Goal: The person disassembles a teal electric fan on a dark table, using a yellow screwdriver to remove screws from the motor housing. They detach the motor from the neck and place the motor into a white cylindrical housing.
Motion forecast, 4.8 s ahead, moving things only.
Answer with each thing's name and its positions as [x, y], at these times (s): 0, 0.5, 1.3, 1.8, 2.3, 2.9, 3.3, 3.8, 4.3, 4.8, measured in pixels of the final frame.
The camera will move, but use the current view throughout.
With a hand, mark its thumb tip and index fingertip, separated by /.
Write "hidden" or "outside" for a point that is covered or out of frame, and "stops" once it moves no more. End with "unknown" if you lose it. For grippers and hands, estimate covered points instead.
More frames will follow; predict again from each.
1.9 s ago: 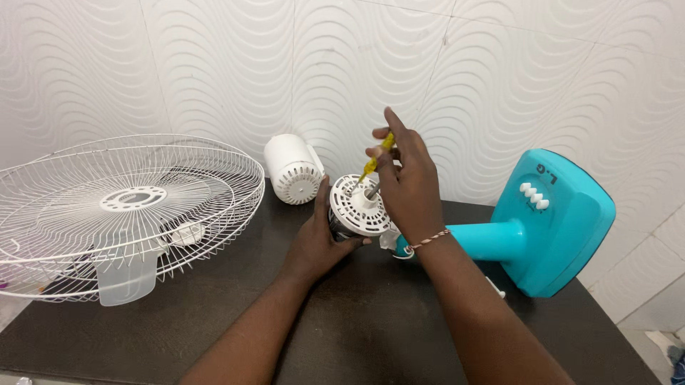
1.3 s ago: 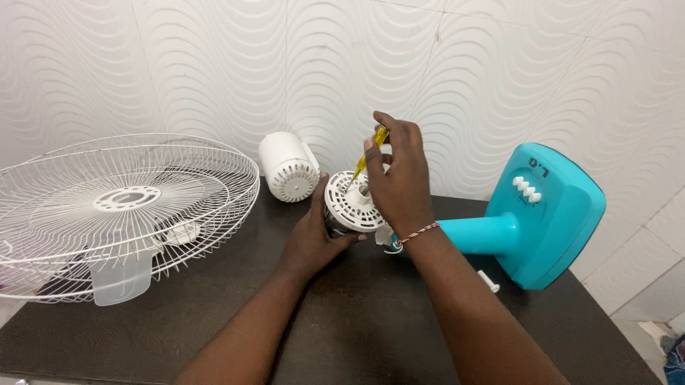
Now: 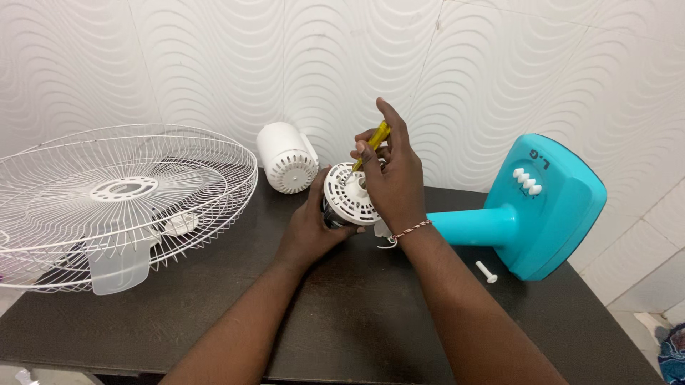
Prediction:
right hand: [361, 145]/[382, 101] [359, 147]/[385, 106] [368, 140]/[389, 120] [368, 139]/[387, 125] [369, 131]/[382, 101] [363, 134]/[379, 108] [358, 135]/[375, 107] [366, 130]/[378, 101] [358, 136]/[374, 120] [367, 138]/[374, 116]

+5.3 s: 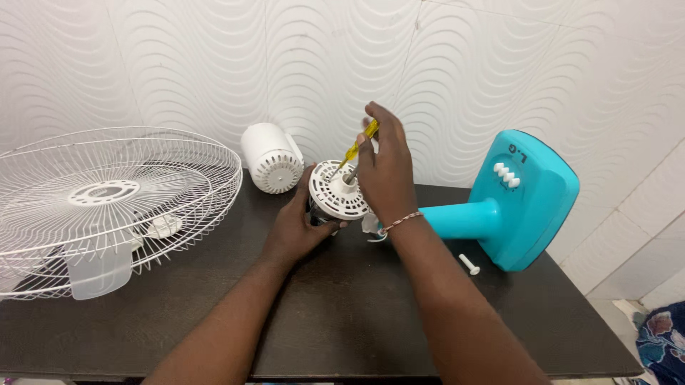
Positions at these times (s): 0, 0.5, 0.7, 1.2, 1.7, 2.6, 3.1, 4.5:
yellow screwdriver: [358, 144] [345, 143] [348, 142] [347, 145] [348, 140] [468, 231] [415, 266] [416, 263]
fan motor with white vented plate: [338, 190] [339, 192] [341, 191] [339, 191] [342, 192] [342, 194] [341, 191] [343, 214]
teal fan base and neck: [506, 205] [506, 205] [506, 205] [506, 205] [506, 205] [506, 205] [506, 205] [515, 190]
left hand: [346, 224]/[310, 159] [345, 224]/[308, 162] [346, 224]/[312, 160] [346, 223]/[311, 159] [346, 224]/[312, 162] [348, 226]/[312, 162] [344, 224]/[311, 162] [338, 237]/[312, 190]
right hand: [358, 131]/[366, 102] [347, 135]/[345, 107] [351, 135]/[349, 108] [343, 126]/[351, 110] [344, 128]/[345, 107] [484, 226]/[501, 222] [410, 282]/[420, 269] [450, 199]/[440, 222]

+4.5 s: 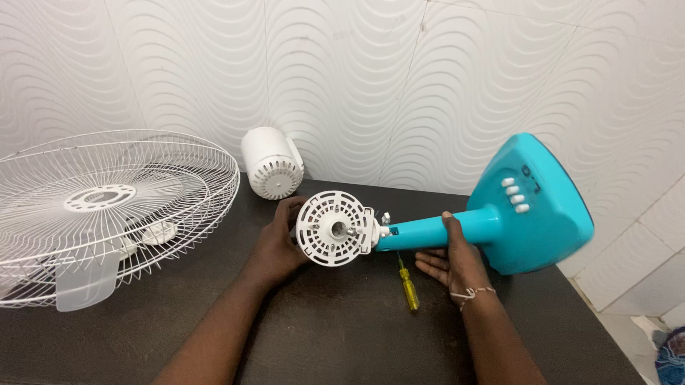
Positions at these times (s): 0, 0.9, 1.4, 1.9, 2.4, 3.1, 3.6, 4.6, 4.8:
fan motor with white vented plate: [333, 228] [325, 244] [327, 244] [317, 237] [321, 240] [321, 239] [314, 239] stops
teal fan base and neck: [512, 213] [519, 240] [521, 239] [524, 241] [522, 239] stops
left hand: [327, 252]/[303, 202] [312, 264]/[309, 204] [328, 255]/[297, 216] [302, 234]/[301, 212] [351, 204]/[349, 193] [365, 216]/[364, 209] [348, 219]/[345, 217] [359, 217]/[354, 212] [363, 219]/[355, 213]
right hand: [446, 215]/[437, 237] [450, 224]/[439, 230] [455, 214]/[439, 225] [461, 211]/[439, 224] stops

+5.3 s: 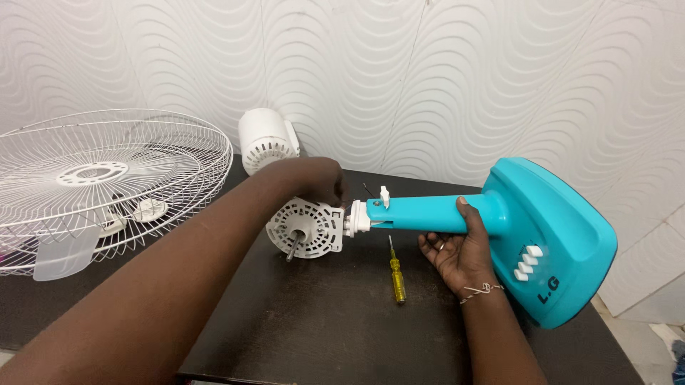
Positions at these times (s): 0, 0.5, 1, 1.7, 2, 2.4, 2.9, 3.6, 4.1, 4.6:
teal fan base and neck: [527, 232] [528, 232] [529, 231] [532, 235] [535, 234] [540, 237] stops
white cylindrical motor housing: [268, 141] [268, 141] [268, 141] [268, 141] [268, 141] [268, 141] [268, 141] [271, 139] [273, 147] [272, 160]
left hand: [335, 207]/[339, 205] [346, 212]/[339, 208] [348, 206]/[338, 198] [305, 220]/[295, 191] [304, 219]/[295, 193] [287, 200]/[293, 194] [278, 185]/[277, 188] [297, 160]/[283, 134] [289, 173]/[277, 121] [292, 168]/[264, 137]
right hand: [460, 200]/[443, 214] [461, 199]/[443, 214] [463, 198]/[443, 213] [467, 201]/[449, 215] [475, 204]/[452, 224] [435, 215]/[424, 263] [411, 227]/[416, 260] [404, 228]/[407, 248] stops

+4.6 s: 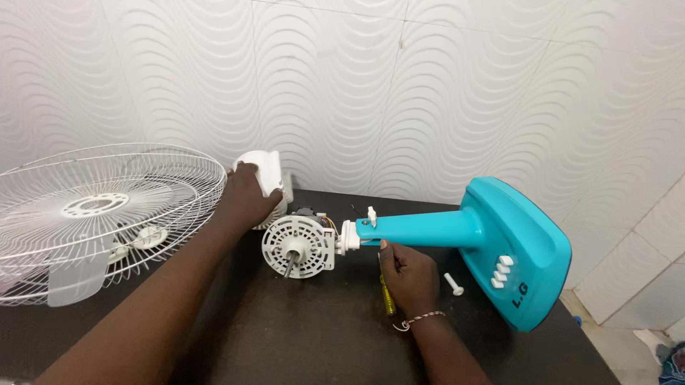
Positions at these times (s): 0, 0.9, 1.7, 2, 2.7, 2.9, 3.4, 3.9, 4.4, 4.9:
fan motor with white vented plate: [298, 245] [298, 245] [298, 245] [298, 245] [298, 245] [298, 245] [296, 248] [295, 250] [305, 223] [341, 167]
teal fan base and neck: [500, 243] [500, 243] [500, 243] [500, 245] [494, 239] [490, 245] [490, 245] [490, 245] [484, 245] [492, 240]
white cylindrical motor housing: [262, 186] [253, 189] [258, 194] [258, 194] [253, 187] [254, 192] [256, 191] [256, 191] [256, 189] [272, 202]
left hand: [280, 193]/[254, 165] [268, 221]/[248, 184] [258, 241]/[240, 198] [259, 246]/[237, 201] [253, 235]/[234, 196] [252, 234]/[234, 194] [263, 225]/[245, 182] [258, 209]/[248, 172] [269, 208]/[260, 189] [284, 221]/[264, 181]
right hand: [381, 243]/[386, 263] [382, 242]/[389, 262] [479, 266]/[528, 255] [523, 263]/[561, 262] [507, 286]/[567, 292] [456, 289]/[488, 278] [293, 277]/[281, 251] [294, 267]/[281, 255] [306, 208]/[302, 209] [356, 134]/[346, 143]

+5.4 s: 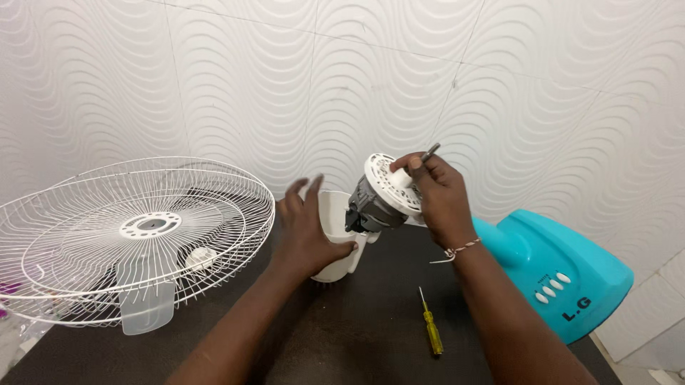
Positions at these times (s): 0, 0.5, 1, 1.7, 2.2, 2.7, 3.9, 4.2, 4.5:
fan motor with white vented plate: [386, 192] [388, 184] [355, 209] [338, 223] [339, 224] stops
teal fan base and neck: [549, 269] [546, 266] [523, 265] stops
white cylindrical motor housing: [335, 235] [343, 240] [348, 248] [341, 258] [341, 256] [341, 257] [338, 263] stops
left hand: [354, 252]/[315, 178] [364, 259]/[318, 182] [377, 265]/[313, 185] [371, 260]/[297, 193] [367, 261]/[303, 199] [369, 259]/[303, 197] [359, 264]/[328, 202] [362, 266]/[329, 204] [366, 268]/[330, 208]
right hand: [411, 157]/[395, 170] [414, 145]/[396, 161] [367, 177]/[357, 191] [344, 199]/[338, 212] [345, 196]/[339, 209] [346, 197]/[339, 211] [344, 197]/[341, 206] [348, 199]/[339, 199] [351, 201]/[344, 203]

